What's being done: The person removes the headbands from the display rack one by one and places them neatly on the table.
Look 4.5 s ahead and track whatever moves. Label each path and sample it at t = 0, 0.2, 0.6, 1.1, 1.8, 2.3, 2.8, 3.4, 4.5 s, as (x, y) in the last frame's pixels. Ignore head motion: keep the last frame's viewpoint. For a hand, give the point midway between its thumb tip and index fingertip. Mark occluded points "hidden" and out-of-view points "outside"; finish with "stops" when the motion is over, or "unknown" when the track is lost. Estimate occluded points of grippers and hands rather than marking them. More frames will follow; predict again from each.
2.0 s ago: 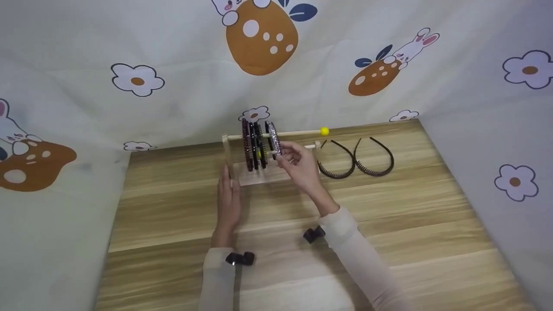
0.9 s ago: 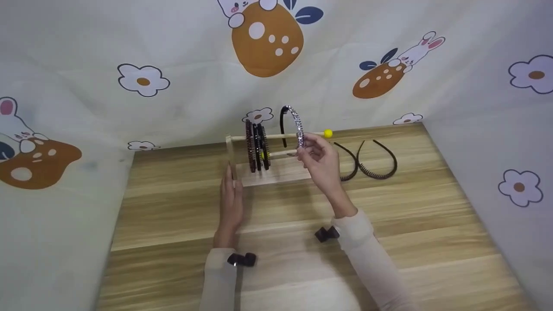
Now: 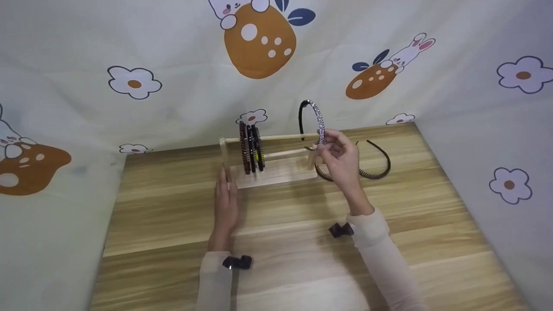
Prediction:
silver rhinestone headband: (313, 124) (316, 122) (321, 122) (330, 121) (337, 126) (346, 133) (351, 139) (365, 145) (381, 150)
right hand: (316, 142) (319, 141) (325, 139) (333, 138) (338, 145) (345, 150) (353, 156) (367, 158) (387, 171)

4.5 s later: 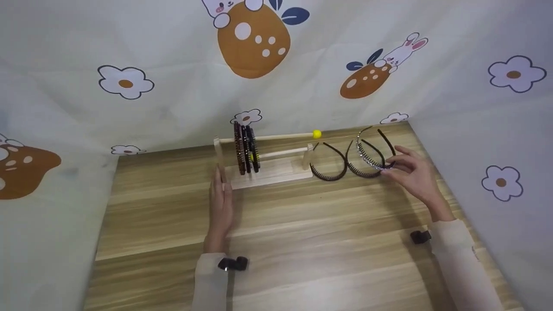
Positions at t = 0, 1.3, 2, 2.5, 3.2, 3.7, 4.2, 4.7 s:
silver rhinestone headband: (376, 149) (398, 152) (408, 153) (406, 154) stops
right hand: (382, 170) (405, 176) (415, 175) (415, 174) (412, 175) (410, 175) (409, 173) (407, 168)

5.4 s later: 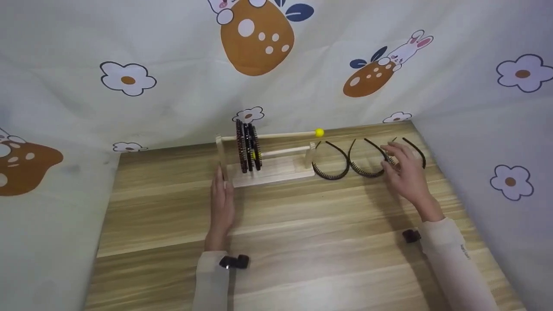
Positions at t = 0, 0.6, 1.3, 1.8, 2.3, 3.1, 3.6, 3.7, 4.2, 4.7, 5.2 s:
black toothed headband: (257, 148) (257, 148) (257, 148) (257, 148) (257, 148) (257, 148) (257, 145) (258, 145) (264, 145) (268, 142) (271, 140)
right hand: (379, 157) (357, 150) (328, 145) (293, 151) (267, 156) (253, 163) (254, 164) (255, 164) (262, 159) (269, 153) (272, 152)

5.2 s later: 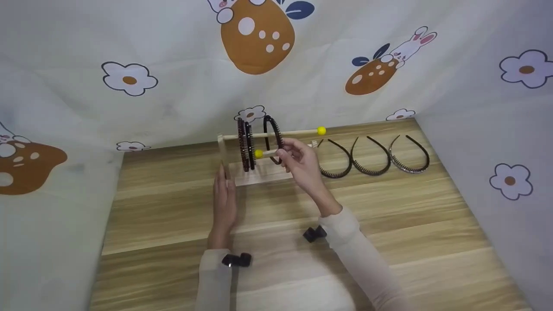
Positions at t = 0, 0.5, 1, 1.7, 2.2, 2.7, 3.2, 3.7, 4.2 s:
black toothed headband: (273, 139) (275, 138) (279, 136) (288, 132) (302, 127) (316, 122) (327, 121) (335, 121) (337, 129)
right hand: (274, 150) (276, 149) (279, 148) (289, 143) (304, 138) (318, 133) (328, 132) (334, 135) (337, 145)

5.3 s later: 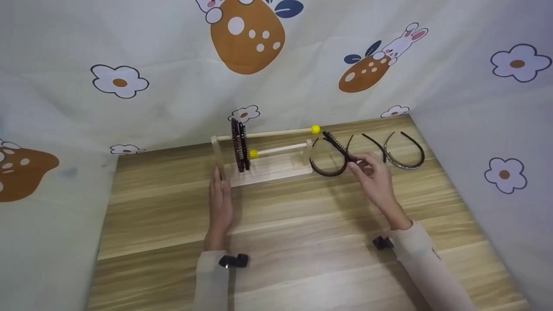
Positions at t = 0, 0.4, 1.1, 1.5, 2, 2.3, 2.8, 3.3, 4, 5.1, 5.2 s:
black toothed headband: (340, 148) (341, 157) (336, 180) (337, 191) (338, 200) stops
right hand: (346, 163) (349, 174) (348, 202) (348, 213) (350, 222) (349, 223) (349, 221) (346, 216) (318, 197) (273, 166) (269, 165)

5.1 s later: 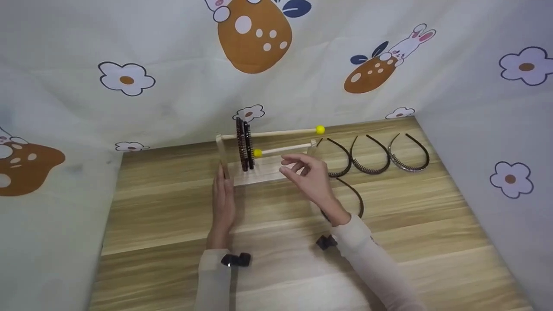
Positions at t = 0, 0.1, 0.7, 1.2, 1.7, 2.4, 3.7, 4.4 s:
black headband with small studs: (249, 145) (249, 145) (249, 145) (249, 145) (249, 144) (253, 143) (268, 136) (273, 133)
right hand: (277, 166) (273, 165) (251, 159) (245, 160) (245, 164) (251, 161) (268, 151) (273, 149)

